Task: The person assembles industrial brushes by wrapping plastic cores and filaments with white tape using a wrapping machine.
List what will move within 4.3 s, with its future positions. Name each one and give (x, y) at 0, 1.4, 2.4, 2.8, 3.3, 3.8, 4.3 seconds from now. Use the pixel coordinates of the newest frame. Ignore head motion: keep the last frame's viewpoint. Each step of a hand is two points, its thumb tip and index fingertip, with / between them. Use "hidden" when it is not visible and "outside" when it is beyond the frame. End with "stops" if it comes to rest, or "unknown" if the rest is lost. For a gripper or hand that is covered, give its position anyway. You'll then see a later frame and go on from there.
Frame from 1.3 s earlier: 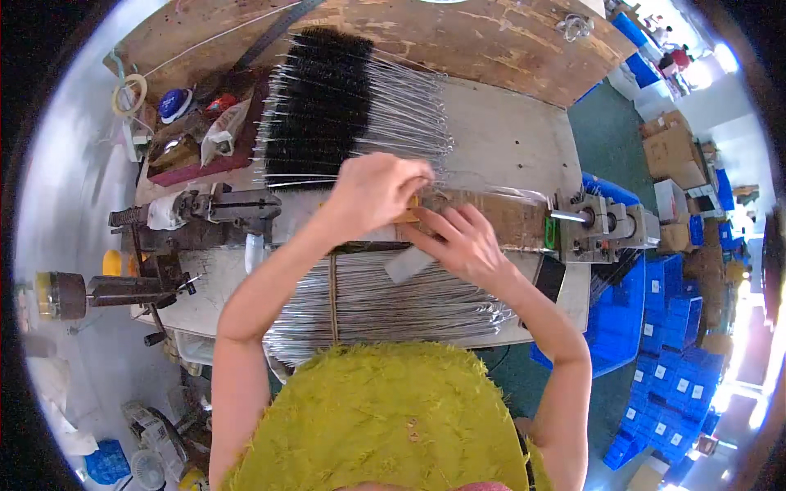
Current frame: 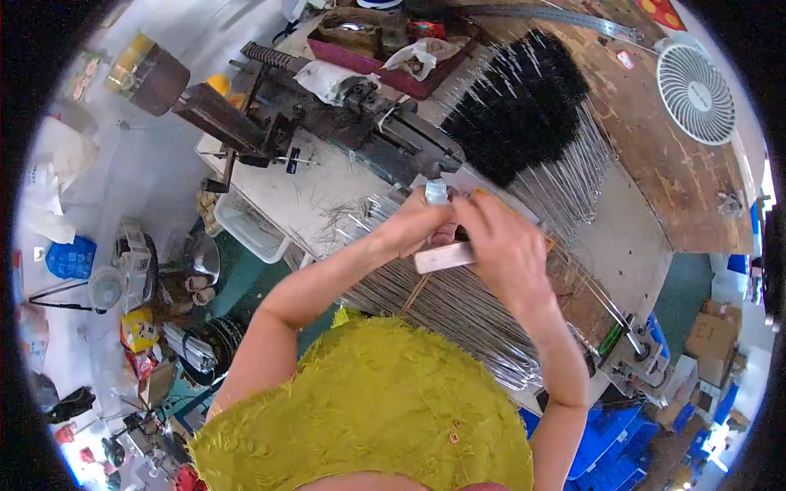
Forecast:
flat metal scraper plate: (445, 258) (556, 357) (577, 205) (490, 213) (528, 210) (505, 192) (528, 205)
yellow wooden bristle holder: (516, 221) (549, 334) (527, 217) (519, 198) (518, 208) (514, 205) (520, 211)
wire-stem black bristle brush: (559, 255) (529, 216) stops
left hand: (465, 211)/(467, 200) (578, 283)/(573, 291) (515, 210)/(527, 223) (494, 231)/(515, 207) (502, 229)/(524, 203) (504, 230)/(523, 211) (496, 173)/(522, 202)
right hand: (474, 224)/(465, 195) (564, 363)/(572, 344) (563, 237)/(553, 221) (519, 239)/(510, 214) (561, 236)/(559, 217) (538, 215)/(535, 200) (558, 233)/(559, 217)

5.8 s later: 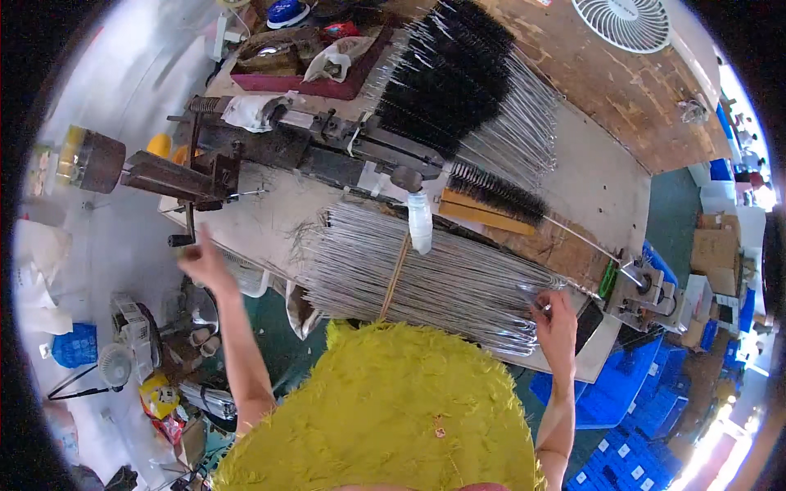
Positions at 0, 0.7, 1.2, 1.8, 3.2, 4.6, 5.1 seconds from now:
flat metal scraper plate: (536, 301) (516, 298) (513, 297) (582, 296) (476, 250) (419, 200) (469, 277)
yellow wooden bristle holder: (488, 214) (488, 214) (488, 214) (488, 214) (499, 210) (448, 196) (484, 213)
wire-stem black bristle brush: hidden hidden hidden hidden (523, 194) (533, 212) (478, 184)
white-wrapped clamp lever: (420, 222) (415, 206) (406, 190) (374, 182) (354, 186) (383, 190) (373, 192)
left hand: (202, 230)/(202, 241) (437, 214)/(435, 223) (477, 267)/(463, 253) (404, 191)/(393, 209) (504, 179)/(510, 176) (417, 193)/(422, 189) (275, 197)/(292, 200)
right hand: (532, 312)/(541, 302) (533, 307)/(533, 295) (532, 302)/(532, 287) (564, 281)/(567, 279) (508, 238)/(501, 219) (446, 190)/(433, 168) (478, 248)/(464, 223)

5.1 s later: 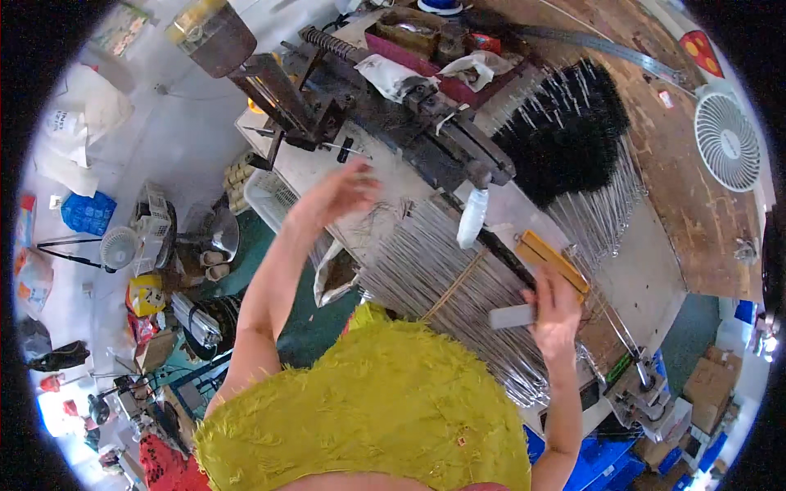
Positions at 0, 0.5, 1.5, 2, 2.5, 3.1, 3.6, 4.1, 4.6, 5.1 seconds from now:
flat metal scraper plate: (512, 317) (544, 311) (596, 238) (625, 234) (549, 208) (561, 226) (636, 334) (583, 262) (587, 276) (559, 321)
yellow wooden bristle holder: (553, 266) (548, 279) (549, 234) (557, 229) (552, 224) (552, 227) (549, 226) (547, 224) (546, 250) (550, 257)
left hand: (367, 162)/(378, 172) (414, 210)/(398, 228) (539, 218)/(536, 242) (543, 235)/(559, 231) (540, 241)/(559, 230) (536, 191)/(556, 221) (537, 200)/(548, 217) (537, 201)/(549, 221) (543, 200)/(548, 232) (516, 242)/(528, 278)
right hand: (529, 294)/(530, 266) (567, 323)/(575, 300) (579, 256)/(574, 232) (622, 263)/(630, 237) (575, 237)/(575, 218) (587, 256)/(588, 240) (638, 353)/(652, 327) (573, 324)/(596, 273) (569, 325)/(599, 276) (547, 327)/(559, 306)

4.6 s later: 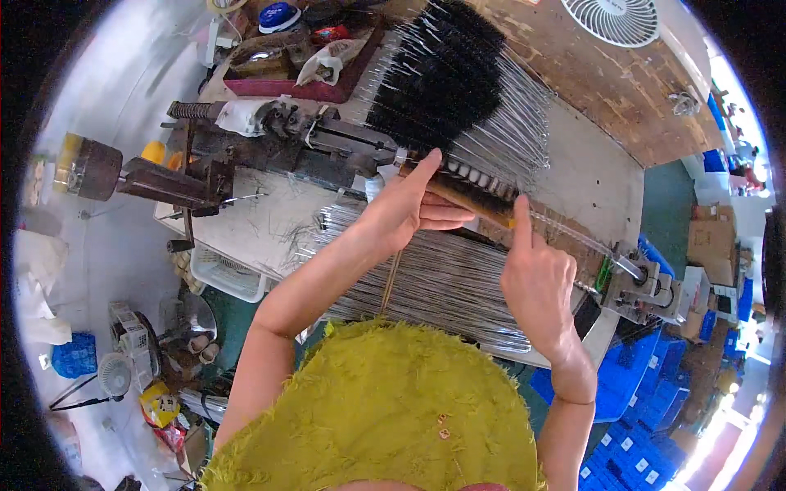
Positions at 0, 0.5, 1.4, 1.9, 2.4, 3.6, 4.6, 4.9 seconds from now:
flat metal scraper plate: (517, 205) (511, 261) (437, 281) (385, 294) hidden hidden hidden hidden
wire-stem black bristle brush: (485, 184) (485, 184) (485, 184) (485, 184) (511, 62) hidden hidden hidden
white-wrapped clamp lever: (375, 188) (375, 188) (367, 177) (334, 196) stops
left hand: (437, 155)/(460, 181) (423, 209)/(463, 234) (181, 223)/(205, 208) (261, 206)/(284, 205) (257, 236)/(272, 231) (273, 227)/(245, 213) (269, 222)/(259, 217) (274, 222)/(257, 216)
right hand: (522, 260)/(529, 199) (503, 272)/(504, 247) (345, 217)/(319, 196) (402, 253)/(376, 242) (552, 111)/(541, 90) (471, 211)/(457, 200) (442, 253)/(458, 211) (458, 231)/(458, 214)

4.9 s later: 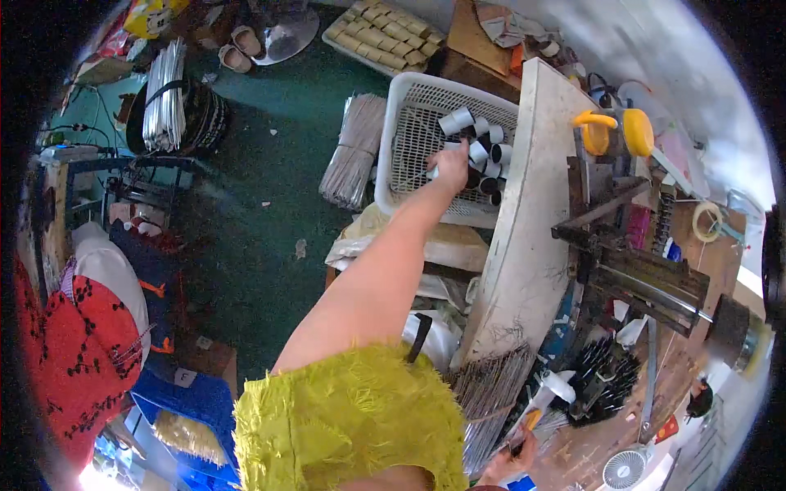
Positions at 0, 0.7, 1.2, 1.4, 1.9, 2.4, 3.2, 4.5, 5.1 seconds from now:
flat metal scraper plate: hidden hidden hidden (485, 430) (478, 461) (474, 460) (504, 466) (493, 477) outside
white-wrapped black bristle bundle: (440, 168) (451, 170) (493, 360) (499, 417) (511, 407) (514, 440) (514, 439) (518, 452) (537, 424)
white-wrapped black bristle bundle: hidden (442, 211) (513, 434) (513, 429) (517, 434) stops
white-wrapped black bristle bundle: hidden (406, 212) (492, 435) (489, 430) (513, 424) stops
left hand: (458, 166)/(463, 140) (455, 200)/(446, 141) (477, 429)/(520, 432) (493, 433)/(519, 410) (549, 394)/(528, 396) (531, 444)/(541, 430) (497, 448)/(532, 436) (502, 448)/(539, 451) (535, 435)/(547, 414)
right hand: (519, 438)/(523, 427) (495, 461)/(496, 456) (487, 442)/(513, 442) (476, 431)/(506, 433) (491, 441)/(517, 444) (482, 437)/(520, 438) (504, 454)/(524, 433) (505, 455)/(514, 462) (527, 478)/(531, 481)

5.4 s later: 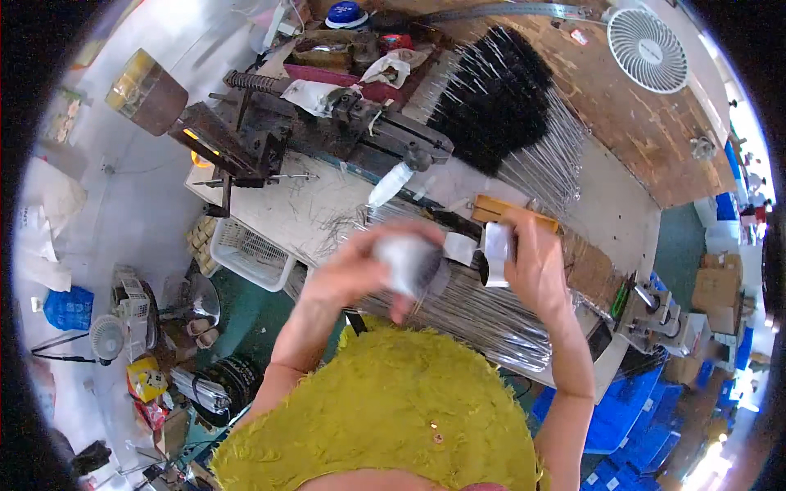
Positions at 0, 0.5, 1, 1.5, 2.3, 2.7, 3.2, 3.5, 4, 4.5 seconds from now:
flat metal scraper plate: (508, 252) (477, 272) (477, 299) (411, 279) (306, 280) (318, 259) (322, 267) (326, 189) (356, 223) (345, 267)
white-wrapped black bristle bundle: (408, 264) (371, 190) (333, 165) (315, 210) (227, 281) (243, 277) (288, 262) (299, 254) (314, 247) (321, 241)
left hand: (406, 279)/(435, 237) (354, 195)/(381, 172) (330, 174)/(333, 145) (335, 241)/(306, 181) (222, 298)/(223, 247) (232, 291)/(236, 242) (284, 271)/(284, 240) (290, 255)/(302, 229) (296, 247)/(317, 227) (305, 245)/(318, 226)
right hand: (510, 240)/(507, 214) (483, 276)/(469, 259) (491, 289)/(474, 272) (417, 274)/(397, 262) (317, 274)/(301, 268) (302, 270)/(291, 258) (300, 241)/(289, 243) (299, 221)/(292, 217) (341, 232)/(328, 224) (362, 240)/(335, 233)

